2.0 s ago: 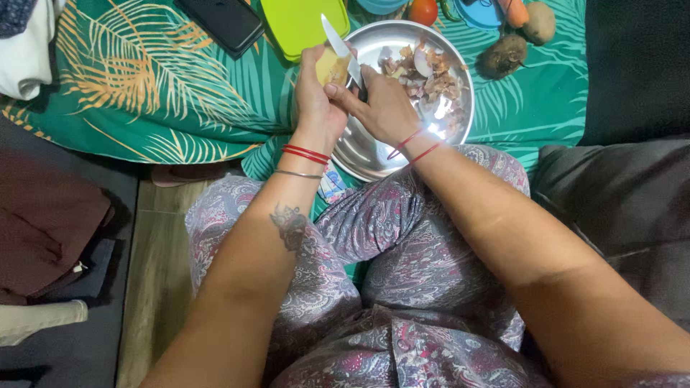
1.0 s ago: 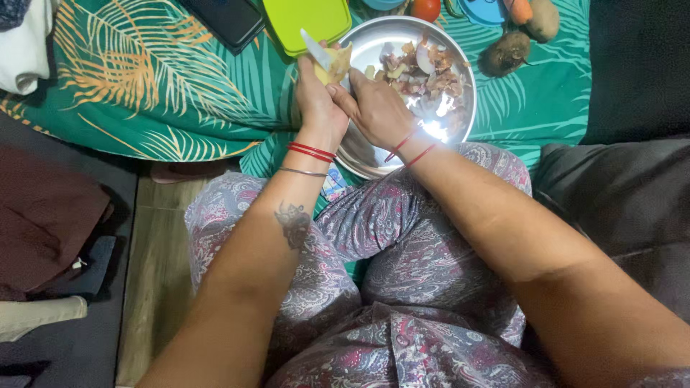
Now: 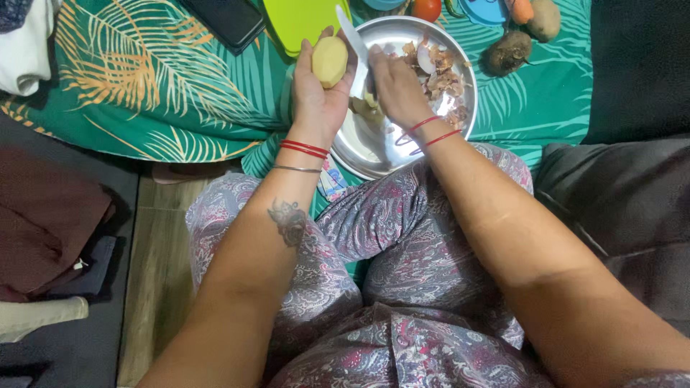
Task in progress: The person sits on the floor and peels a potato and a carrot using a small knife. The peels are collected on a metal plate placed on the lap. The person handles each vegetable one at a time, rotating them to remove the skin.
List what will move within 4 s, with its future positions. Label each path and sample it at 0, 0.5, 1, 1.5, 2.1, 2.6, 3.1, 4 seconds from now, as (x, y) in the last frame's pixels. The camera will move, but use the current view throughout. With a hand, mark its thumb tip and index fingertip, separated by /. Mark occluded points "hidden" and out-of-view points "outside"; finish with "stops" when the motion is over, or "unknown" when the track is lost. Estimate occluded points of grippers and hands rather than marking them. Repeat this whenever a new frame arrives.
small kitchen knife: (356, 41) (391, 41) (382, 53) (441, 13) (551, 18) (482, 28) (379, 43) (350, 55)
small potato: (330, 60) (327, 78) (332, 97) (354, 86) (351, 80) (349, 75) stops
larger oval potato: (542, 19) (542, 19) (542, 19) (542, 19) (538, 32) (488, 39) (304, 64) (299, 79)
left hand: (303, 43)/(328, 30) (308, 56)/(327, 48) (338, 82)/(337, 69) (355, 103)/(364, 72) (360, 102)/(366, 73) (371, 74)/(366, 54) (343, 59)/(358, 56) (332, 56)/(347, 63)
right hand: (376, 51)/(376, 87) (377, 57)/(394, 65) (380, 81)/(396, 63) (429, 26)/(446, 18) (539, 57)/(556, 33) outside (383, 57)/(380, 64) (356, 65)/(362, 101)

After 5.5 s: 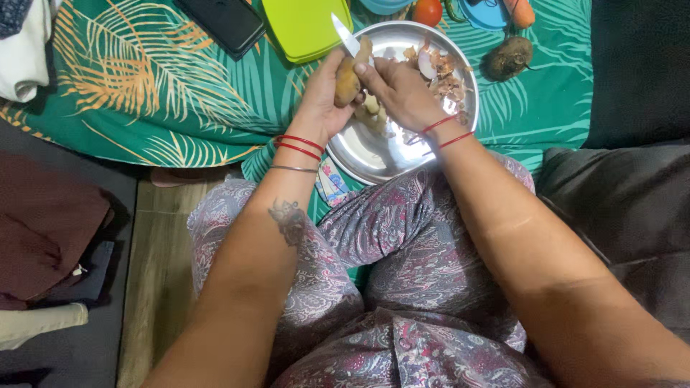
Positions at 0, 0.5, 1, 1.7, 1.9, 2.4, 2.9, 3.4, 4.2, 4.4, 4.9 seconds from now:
small kitchen knife: (354, 47) (346, 54) (336, 72) (386, 18) (380, 21) (397, 25) (378, 29) (365, 40) (345, 55) (338, 63) (384, 27)
larger oval potato: (348, 79) (342, 81) (337, 63) (366, 47) (361, 51) (362, 51) (352, 54) (348, 64) (342, 71) (345, 62) (364, 54)
left hand: (340, 47)/(353, 49) (331, 48)/(341, 46) (327, 50)/(336, 46) (356, 51)/(363, 30) (358, 53)/(361, 34) (365, 50)/(359, 41) (360, 48)/(356, 40) (331, 34)/(363, 49) (328, 54)/(344, 43) (328, 53)/(345, 37) (357, 45)/(363, 35)
right hand: (361, 67)/(361, 79) (348, 81)/(369, 97) (338, 92)/(365, 95) (386, 45)/(391, 76) (384, 44)/(379, 72) (385, 37)/(390, 49) (374, 51)/(388, 60) (380, 48)/(376, 73) (339, 85)/(364, 80) (343, 84)/(367, 90) (389, 40)/(387, 75)

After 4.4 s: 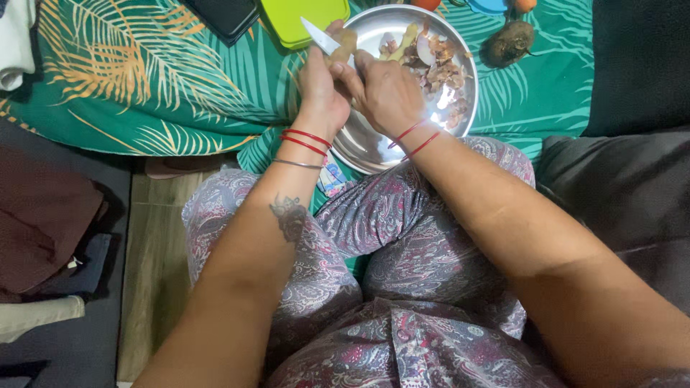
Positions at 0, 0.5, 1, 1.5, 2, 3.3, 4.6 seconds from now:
small kitchen knife: (332, 47) (380, 8) (365, 7) (361, 8) (356, 18) (338, 37) (386, 13)
larger oval potato: (340, 46) (357, 38) (339, 37) (341, 42) (344, 48) (339, 31) (355, 49)
left hand: (322, 38)/(340, 20) (352, 27)/(358, 18) (353, 36)/(325, 25) (316, 19)/(358, 32) (313, 24)/(349, 21) (317, 33)/(335, 18) (328, 21)/(365, 14)
right hand: (337, 70)/(362, 76) (386, 22)/(384, 60) (369, 37)/(383, 49) (379, 24)/(382, 62) (365, 34)/(367, 55) (343, 57)/(366, 69) (382, 29)/(388, 58)

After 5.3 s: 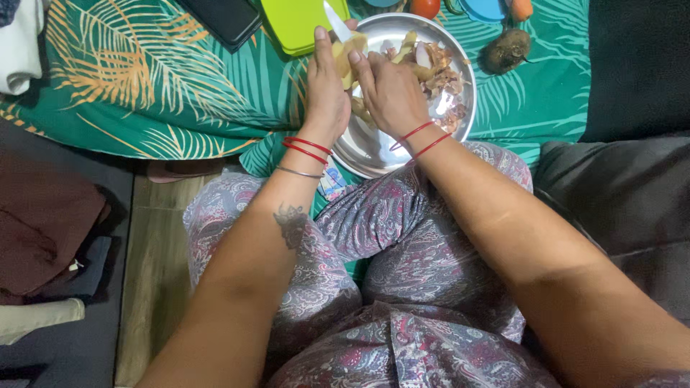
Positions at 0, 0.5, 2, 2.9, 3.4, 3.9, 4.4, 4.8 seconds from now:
small kitchen knife: (345, 36) (332, 43) (401, 24) (342, 42) (329, 65) (410, 23) (376, 29) (364, 28)
larger oval potato: (345, 60) (345, 56) (342, 57) (340, 60) (336, 50) (335, 48) (351, 57) (347, 60)
left hand: (316, 32)/(351, 22) (312, 35)/(343, 22) (319, 36)/(347, 36) (324, 34)/(341, 31) (315, 47)/(333, 34) (305, 31)/(336, 28) (338, 29)/(353, 29) (338, 29)/(350, 25)
right hand: (354, 55)/(367, 76) (347, 65)/(365, 79) (401, 28)/(403, 49) (337, 79)/(375, 77) (333, 81)/(365, 86) (423, 26)/(420, 39) (370, 46)/(379, 61) (365, 42)/(367, 65)

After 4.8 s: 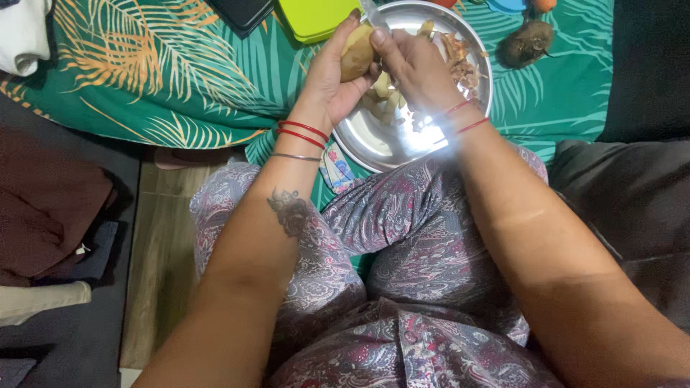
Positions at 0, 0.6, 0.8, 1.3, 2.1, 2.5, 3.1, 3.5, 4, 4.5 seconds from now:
small kitchen knife: (376, 18) (354, 23) (355, 22) (350, 27) (372, 18) (385, 20) (387, 23) (361, 21) (346, 29) (341, 36)
larger oval potato: (357, 52) (350, 53) (349, 49) (352, 55) (346, 45) (350, 46) (358, 53) (353, 58) (348, 60) (342, 48)
left hand: (349, 19)/(362, 16) (336, 21)/(350, 16) (333, 10)/(352, 12) (343, 19)/(364, 18) (323, 5)/(351, 13) (334, 9)/(356, 18) (351, 17)/(364, 23) (345, 20)/(374, 22) (334, 21)/(360, 23) (323, 20)/(343, 16)
right hand: (377, 33)/(377, 57) (359, 46)/(381, 60) (355, 49)/(379, 52) (363, 46)/(367, 67) (380, 40)/(383, 48) (386, 34)/(389, 46) (374, 35)/(377, 56) (371, 39)/(373, 69) (358, 52)/(371, 58) (336, 74)/(373, 67)

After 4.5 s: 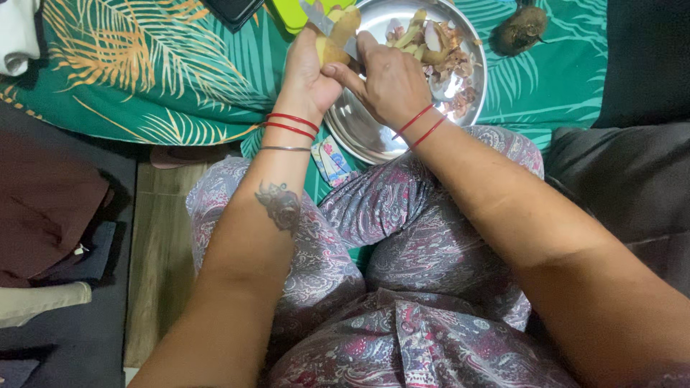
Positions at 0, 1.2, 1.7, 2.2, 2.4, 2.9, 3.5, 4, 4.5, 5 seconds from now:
small kitchen knife: (331, 29) (330, 30) (370, 15) (348, 10) (334, 15) (340, 11) (325, 32) (327, 36) (334, 20) (343, 21)
larger oval potato: (334, 41) (334, 24) (339, 33) (341, 36) (335, 40) (336, 36) (331, 28) (333, 24) (332, 30) (324, 33)
left hand: (314, 13)/(334, 9) (318, 10)/(341, 5) (316, 0)/(338, 3) (321, 5)/(338, 1) (317, 6)/outside (316, 5)/(339, 2) (306, 16)/outside (310, 15)/outside (303, 11)/outside (299, 9)/outside
right hand: (327, 68)/(365, 60) (343, 45)/(368, 59) (369, 30)/(387, 41) (354, 37)/(376, 57) (349, 38)/(371, 58) (329, 67)/(369, 48) (329, 60)/(364, 60) (336, 56)/(361, 72) (348, 32)/(366, 81) outside/(414, 37)

